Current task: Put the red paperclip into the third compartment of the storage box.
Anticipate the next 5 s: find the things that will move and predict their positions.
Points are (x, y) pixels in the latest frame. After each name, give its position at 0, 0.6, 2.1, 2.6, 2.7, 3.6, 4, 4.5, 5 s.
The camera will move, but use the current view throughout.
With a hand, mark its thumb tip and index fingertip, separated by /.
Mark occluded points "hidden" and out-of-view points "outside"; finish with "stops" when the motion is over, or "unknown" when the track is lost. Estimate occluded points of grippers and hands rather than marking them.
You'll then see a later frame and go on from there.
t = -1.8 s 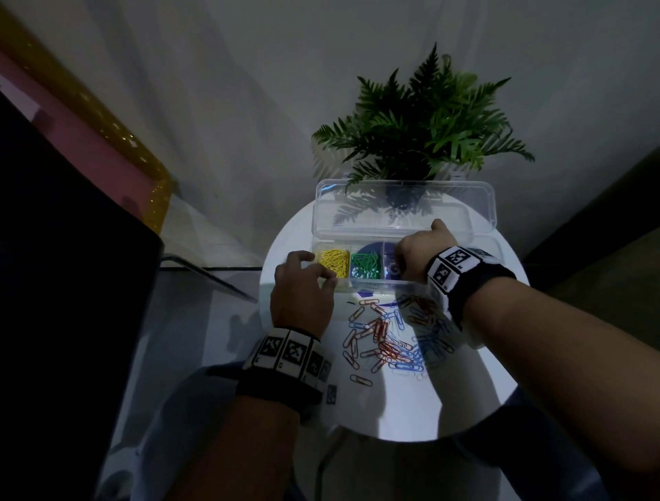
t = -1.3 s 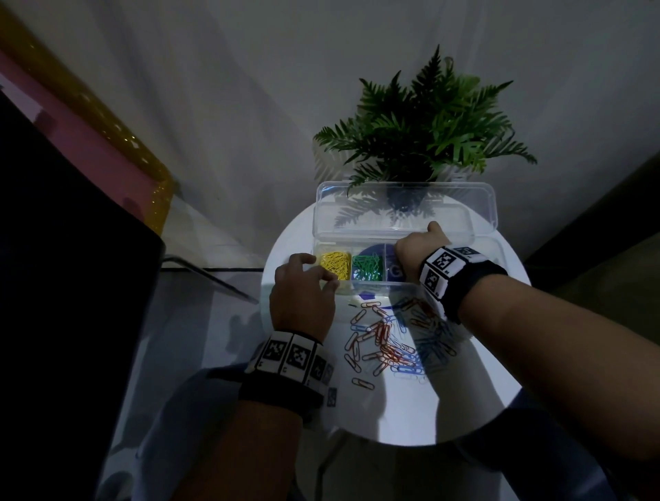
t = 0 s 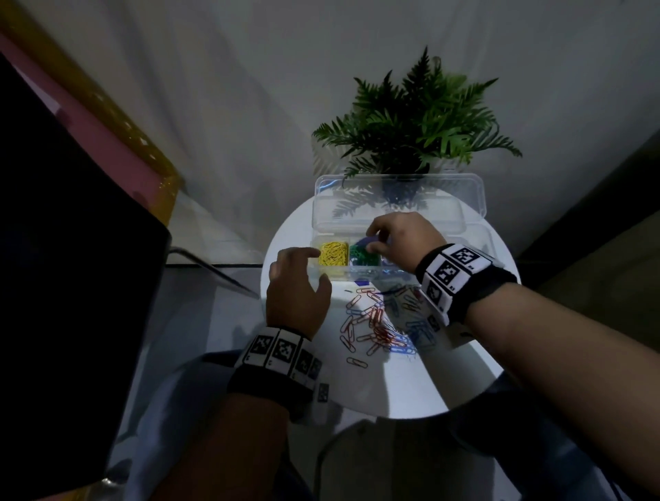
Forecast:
bunch of red paperclips: (369, 324) (369, 324) (369, 324) (369, 324) (369, 324) (336, 316) (326, 310) (326, 308) (335, 308)
left hand: (322, 276)/(319, 255) (289, 278)/(317, 287) (287, 300)/(315, 296) (294, 299)/(325, 293) (296, 299)/(329, 293) (332, 282)/(358, 286) (316, 293)/(343, 289) (316, 290)/(345, 285) (327, 287)/(359, 283)
right hand: (367, 245)/(368, 233) (337, 344)/(353, 315) (346, 329)/(341, 325) (357, 363)/(369, 356) (356, 368)/(366, 353) (354, 299)/(345, 298) (370, 322)/(386, 317) (384, 304)/(387, 312) (354, 283)/(356, 277)

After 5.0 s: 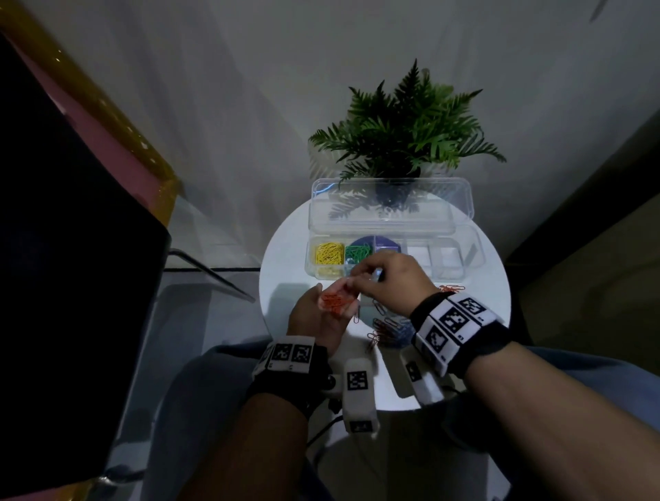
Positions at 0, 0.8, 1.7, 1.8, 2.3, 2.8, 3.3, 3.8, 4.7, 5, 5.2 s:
bunch of red paperclips: (333, 302) (319, 301) (326, 302) (325, 303) (324, 305) (326, 303) (319, 303) (321, 302) (313, 305) (321, 308) (319, 303)
left hand: (324, 285)/(355, 280) (311, 287)/(332, 281) (321, 288)/(339, 283) (319, 289)/(335, 284) (316, 292)/(341, 286) (318, 289)/(332, 288) (309, 291)/(325, 290) (312, 290)/(329, 286) (300, 293)/(323, 291) (311, 289)/(334, 282) (308, 285)/(325, 285)
right hand: (350, 279)/(352, 275) (377, 294)/(382, 298) (385, 286)/(385, 291) (382, 284)/(387, 289) (376, 297)/(376, 301) (380, 293)/(380, 295) (370, 294)/(374, 296) (334, 275)/(332, 272) (357, 282)/(361, 289) (315, 295)/(321, 292) (345, 270)/(348, 274)

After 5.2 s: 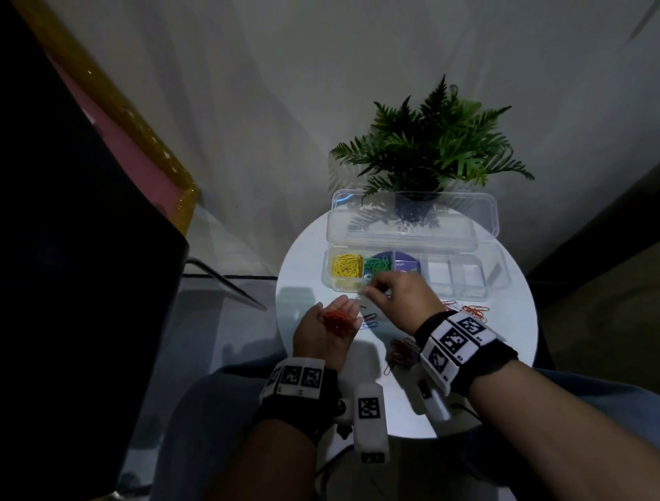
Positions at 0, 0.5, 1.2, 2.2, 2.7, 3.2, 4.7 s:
bunch of red paperclips: (336, 320) (336, 322) (343, 332) (359, 332) (358, 330) (363, 330) (335, 321)
left hand: (326, 301)/(344, 302) (324, 306)/(347, 302) (330, 317)/(356, 315) (344, 315)/(374, 311) (342, 313)/(369, 308) (350, 306)/(371, 304) (320, 306)/(346, 303)
right hand: (365, 288)/(367, 292) (380, 313)/(379, 314) (418, 331)/(412, 328) (391, 315)/(389, 316) (389, 312)/(387, 311) (362, 312)/(362, 309) (382, 331)/(386, 328)

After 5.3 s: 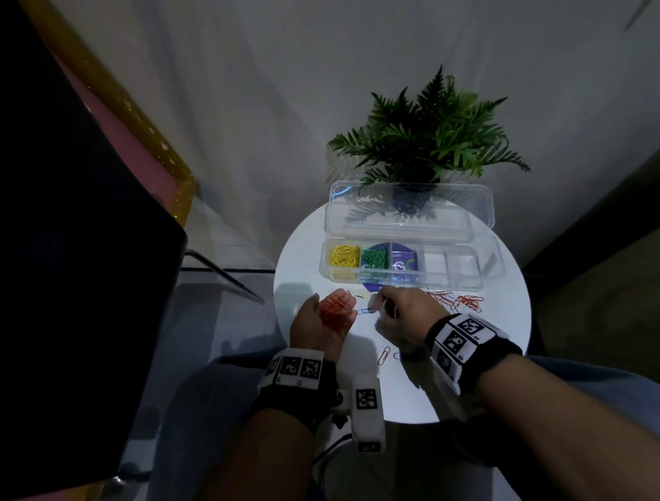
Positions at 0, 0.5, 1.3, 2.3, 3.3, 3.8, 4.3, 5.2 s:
bunch of red paperclips: (334, 311) (331, 309) (327, 310) (338, 314) (371, 307) (402, 240) (404, 260) (404, 260)
left hand: (319, 296)/(344, 294) (318, 296)/(339, 290) (315, 294)/(336, 291) (321, 302)/(345, 298) (364, 291)/(380, 288) (391, 223)/(411, 231) (394, 223)/(404, 220) (341, 293)/(357, 298)
right hand: (385, 314)/(375, 307) (348, 274)/(342, 274) (353, 314)/(352, 314) (386, 351)/(390, 355) (387, 277)/(380, 276) (436, 276)/(430, 271) (452, 272)/(447, 268) (415, 316)/(412, 311)

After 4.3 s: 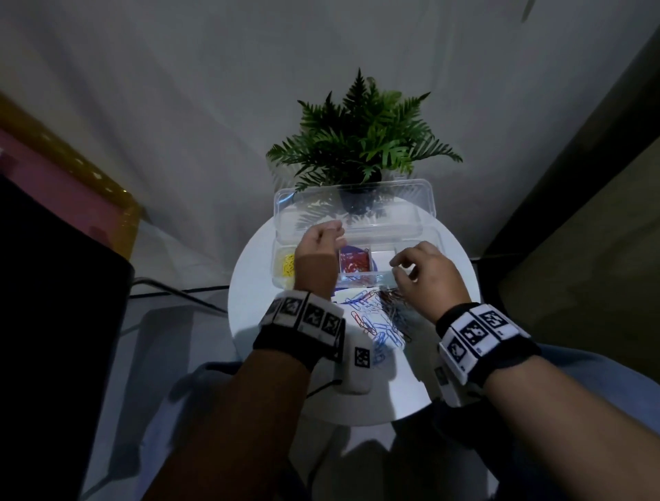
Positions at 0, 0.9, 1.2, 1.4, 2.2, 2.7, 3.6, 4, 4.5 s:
bunch of red paperclips: (394, 303) (394, 303) (394, 303) (394, 303) (394, 303) (394, 303) (321, 322) (340, 321) (336, 317)
left hand: (332, 228)/(343, 224) (290, 304)/(306, 308) (288, 302)/(310, 303) (294, 301)/(326, 300) (286, 302)/(317, 298) (285, 299)/(314, 299) (314, 298)/(339, 293) (337, 302)/(355, 303) (327, 296)/(352, 298)
right hand: (396, 269)/(391, 266) (369, 316)/(367, 311) (359, 296)/(358, 300) (320, 313)/(311, 312) (357, 327)/(345, 315) (345, 329)/(343, 315) (342, 289)/(339, 286) (427, 304)/(418, 300) (420, 296)/(422, 289)

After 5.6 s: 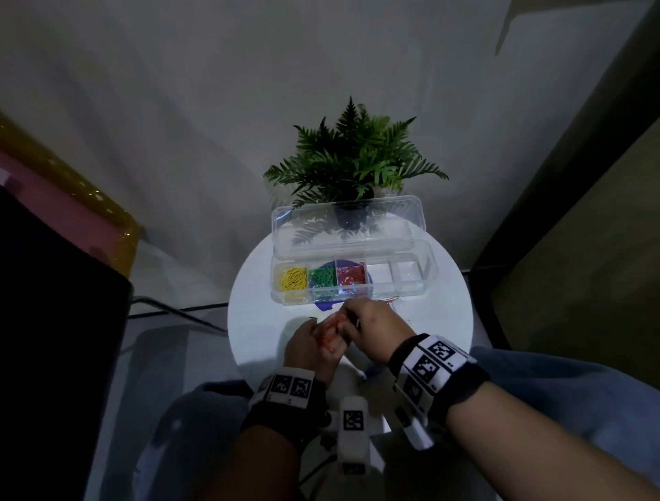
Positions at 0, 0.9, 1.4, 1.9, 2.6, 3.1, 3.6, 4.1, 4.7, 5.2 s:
bunch of red paperclips: (329, 337) (319, 337) (315, 336) (318, 336) (317, 337) (317, 335) (317, 335) (329, 338) (331, 335) (328, 331)
left hand: (323, 321)/(333, 322) (321, 322)/(335, 317) (314, 318)/(335, 315) (316, 314)/(340, 313) (314, 315)/(337, 313) (314, 314)/(337, 312) (315, 317)/(338, 316) (328, 320)/(348, 317) stops
right hand: (343, 319)/(341, 317) (319, 336)/(309, 323) (402, 315)/(394, 315) (402, 322)/(393, 316) (391, 322)/(387, 321) (386, 317)/(383, 318) (383, 321)/(383, 322) (346, 330)/(349, 333) (391, 311)/(381, 302) (385, 326)/(386, 320)

